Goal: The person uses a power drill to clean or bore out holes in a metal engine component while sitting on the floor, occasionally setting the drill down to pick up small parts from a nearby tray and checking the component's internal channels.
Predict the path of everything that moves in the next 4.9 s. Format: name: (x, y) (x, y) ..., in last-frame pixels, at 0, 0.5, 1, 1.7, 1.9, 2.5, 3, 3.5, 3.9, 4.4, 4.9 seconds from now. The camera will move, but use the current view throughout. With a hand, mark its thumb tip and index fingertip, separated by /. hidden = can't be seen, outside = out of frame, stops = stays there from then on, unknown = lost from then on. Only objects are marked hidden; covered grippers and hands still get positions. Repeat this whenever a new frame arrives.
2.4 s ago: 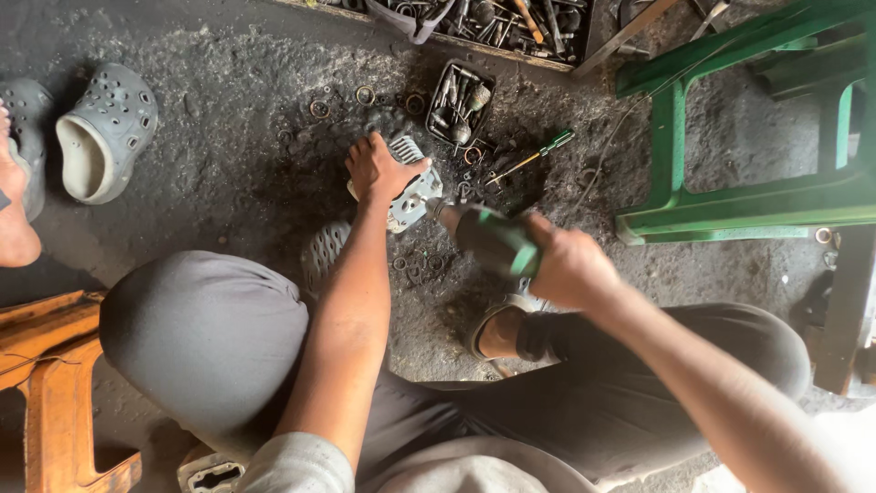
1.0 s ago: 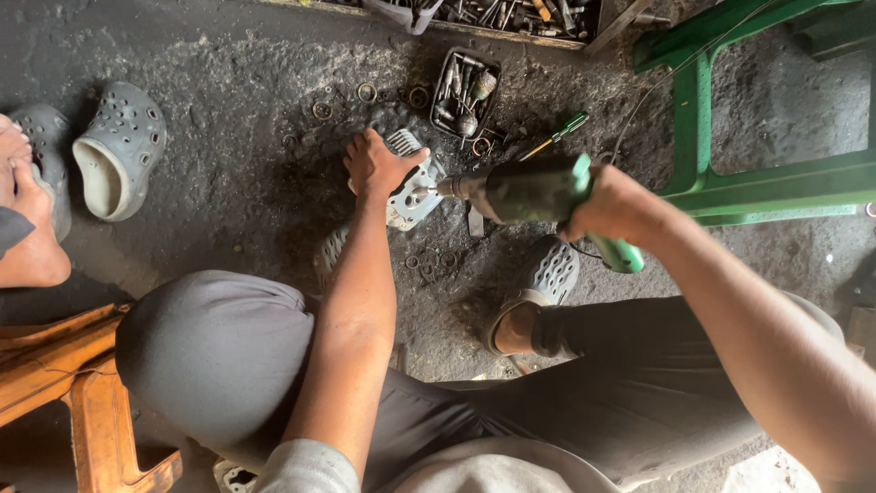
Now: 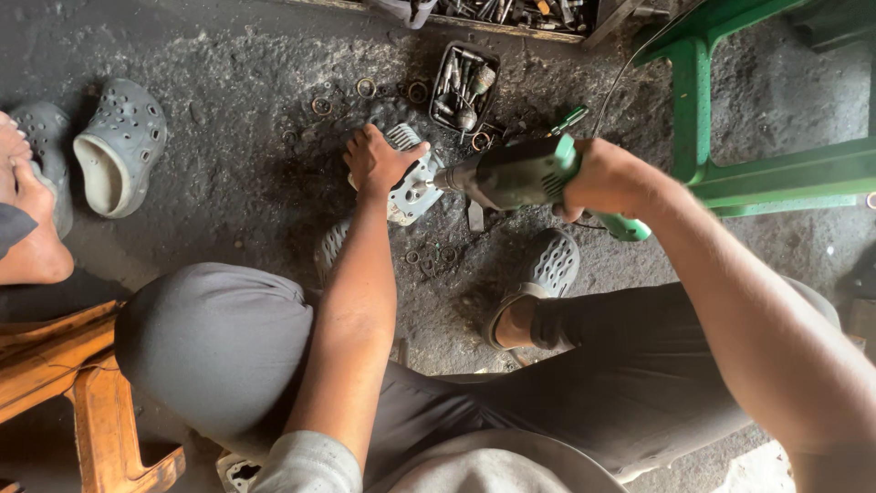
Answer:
green power drill: (524, 177) (499, 211) (500, 191) (497, 230) (503, 239) (507, 223) (511, 242) (489, 245) (477, 217) (523, 171) (527, 208)
silver finned cylinder head: (407, 179) (406, 180) (401, 178) (398, 173) (399, 168) (404, 152) (409, 153) (412, 156) (412, 162) (403, 173) (399, 174)
left hand: (426, 150)/(367, 128) (424, 148)/(360, 123) (416, 139)/(357, 117) (399, 121)/(355, 131) (402, 114)/(352, 122) (423, 102)/(379, 106) (422, 100)/(371, 88) (422, 101)/(367, 107) (432, 119)/(365, 91) (420, 138)/(361, 111) (415, 134)/(357, 113)
right hand: (569, 218)/(561, 174) (554, 239)/(529, 186) (549, 223)/(522, 176) (553, 255)/(523, 202) (539, 251)/(498, 224) (550, 250)/(515, 199) (532, 284)/(498, 247) (524, 292)/(493, 221) (516, 249)/(503, 184) (560, 213)/(551, 206) (565, 238)/(558, 206)

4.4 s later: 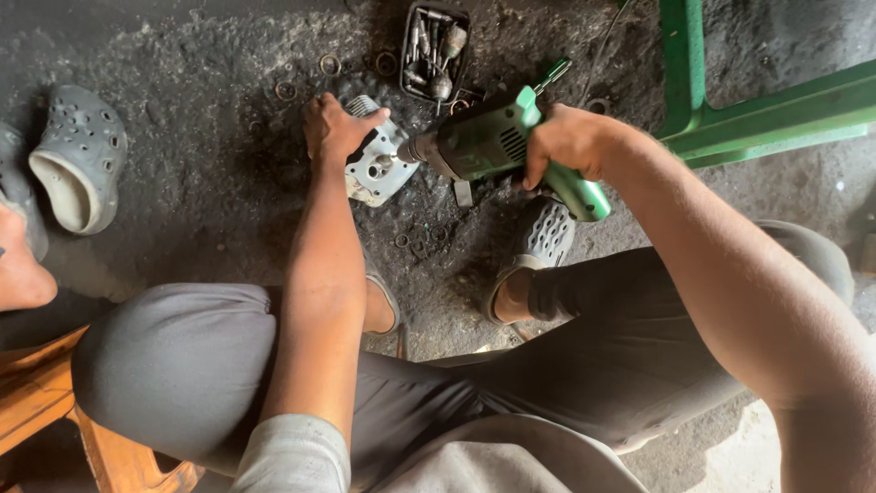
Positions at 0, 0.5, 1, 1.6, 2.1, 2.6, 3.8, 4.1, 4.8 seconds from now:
green power drill: (489, 141) (498, 180) (461, 185) (464, 202) (485, 222) (467, 198) (495, 200) (493, 186) (476, 215)
left hand: (387, 117)/(324, 95) (381, 114)/(320, 98) (378, 112)/(319, 98) (375, 106)/(327, 106) (369, 101)/(317, 104) (362, 97)/(317, 117) (368, 85)/(326, 101) (371, 82)/(324, 101) (371, 80)/(319, 98)
right hand: (530, 182)/(523, 175) (539, 208)/(531, 174) (512, 223)/(500, 162) (508, 231)/(504, 170) (504, 240)/(477, 219) (515, 233)/(493, 172) (526, 220)/(487, 199) (524, 196)/(485, 164) (530, 264)/(490, 187)

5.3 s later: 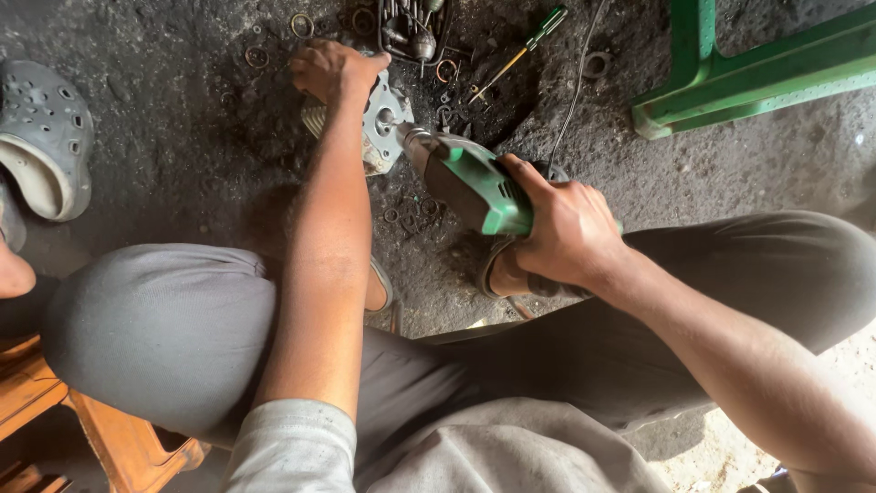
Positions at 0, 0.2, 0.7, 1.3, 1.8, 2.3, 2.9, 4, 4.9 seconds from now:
green power drill: (475, 185) (456, 172) (491, 117) (482, 124) (503, 136) (448, 175) (426, 244) (443, 233) (463, 118)
silver finned cylinder head: (375, 120) (372, 116) (359, 120) (361, 122) (345, 122) (349, 121) (350, 120) (361, 117) (365, 124)
left hand: (384, 59)/(302, 41) (395, 69)/(317, 28) (383, 80)/(304, 39) (376, 77)/(297, 47) (348, 69)/(285, 61) (344, 65)/(292, 78) (340, 61)/(281, 72) (356, 72)/(281, 74) (383, 95)/(305, 81)
right hand: (526, 250)/(513, 151) (498, 227)/(490, 149) (523, 172)/(519, 127) (509, 178)/(502, 130) (520, 185)/(516, 172) (495, 221)/(484, 141) (446, 275)/(412, 238) (484, 271)/(446, 198) (511, 167)/(496, 118)

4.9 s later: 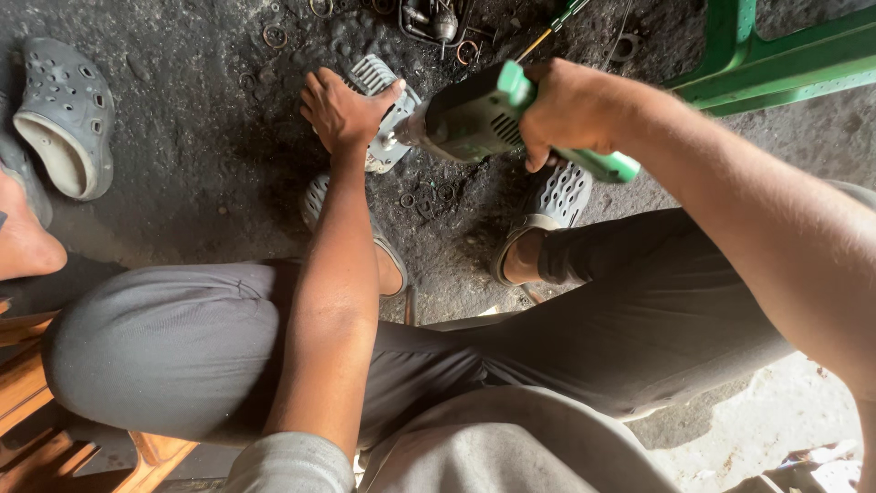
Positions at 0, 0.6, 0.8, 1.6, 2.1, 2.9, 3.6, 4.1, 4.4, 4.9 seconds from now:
green power drill: (482, 112) (486, 97) (501, 111) (461, 187) (442, 191) (428, 175) (390, 101) (399, 156) (405, 161) (520, 158)
silver finned cylinder head: (381, 116) (382, 116) (382, 115) (361, 109) (357, 113) (337, 103) (324, 107) (333, 109) (330, 110) (351, 161)
left hand: (400, 86)/(321, 72) (399, 86)/(331, 80) (393, 76)/(314, 62) (354, 49)/(302, 63) (342, 52)/(297, 67) (381, 114)/(390, 128) (318, 122)/(302, 148) (324, 126)/(303, 150) (320, 125)/(300, 149) (408, 176)/(413, 194)
right hand: (530, 164)/(516, 112) (533, 144)/(534, 108) (545, 157)/(553, 138) (500, 198)/(447, 163) (498, 209)/(456, 155) (460, 179)/(389, 179) (455, 80)/(384, 70) (448, 154)/(388, 125) (469, 163)/(407, 117) (585, 198)/(552, 119)

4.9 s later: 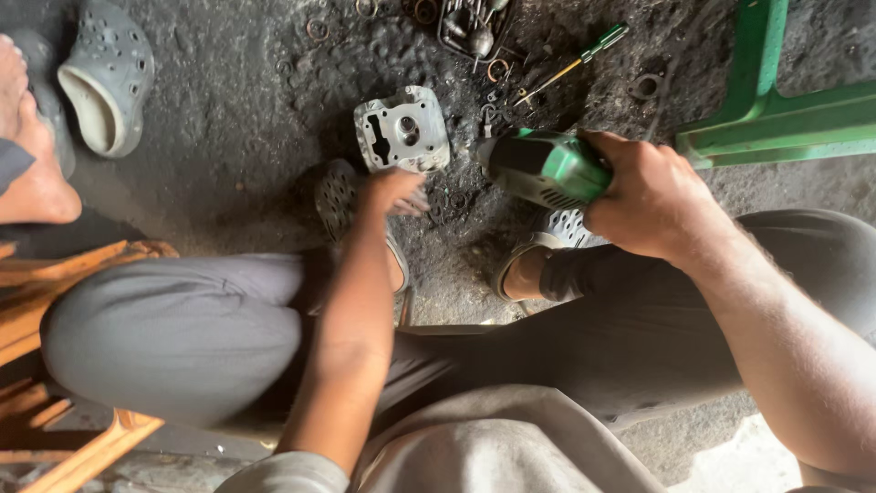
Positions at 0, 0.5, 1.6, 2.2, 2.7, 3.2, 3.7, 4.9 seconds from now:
green power drill: (545, 167) (512, 196) (387, 61) (338, 149) (293, 135) (271, 171) (401, 151) (415, 127)
left hand: (422, 178)/(424, 196) (455, 135)/(462, 144) (335, 29)/(376, 22) (310, 131)/(339, 127) (274, 133)/(298, 112) (266, 178)/(276, 137) (367, 164)/(363, 166) (439, 182)/(469, 179)
right hand: (602, 209)/(578, 135) (591, 217)/(526, 162) (395, 94)/(404, 78) (382, 175)/(361, 115) (349, 152)/(339, 132) (291, 188)/(275, 152) (429, 182)/(405, 144) (475, 104)/(387, 88)

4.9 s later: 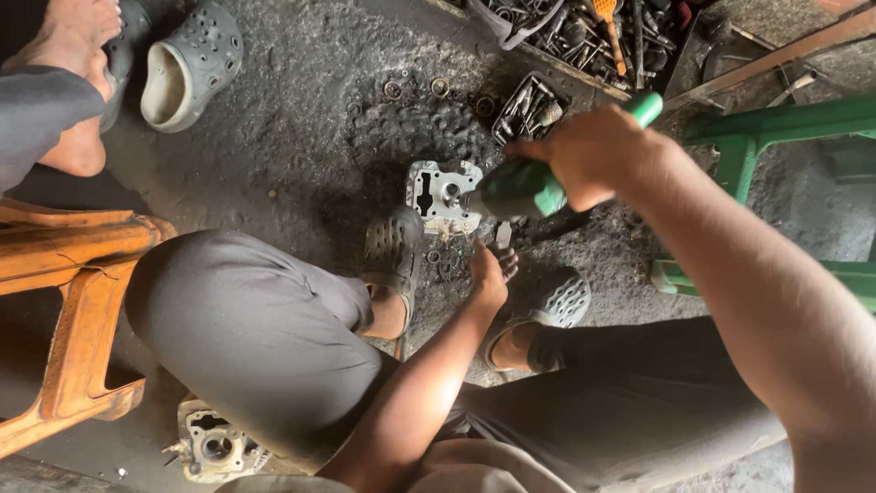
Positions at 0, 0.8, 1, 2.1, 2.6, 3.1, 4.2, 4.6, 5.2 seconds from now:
green power drill: (523, 188) (527, 218) (513, 177) (529, 358) (528, 364) (571, 344) (552, 357) stops
silver finned cylinder head: (443, 196) (443, 196) (443, 196) (443, 196) (443, 196) (443, 196) (435, 149) (457, 145) (437, 156)
left hand: (474, 238)/(500, 244) (461, 200)/(498, 192) (454, 198)/(493, 187) (515, 300)/(518, 305) (501, 299)/(503, 304) (446, 247)/(453, 248) (454, 164)/(448, 172) (464, 166)/(451, 151) (456, 157)/(448, 111)
right hand: (586, 186)/(507, 150) (572, 212)/(514, 202) (554, 166)/(511, 159) (570, 419)/(537, 344) (599, 406)/(580, 374) (588, 378)/(570, 306) (581, 391)/(547, 322) stops

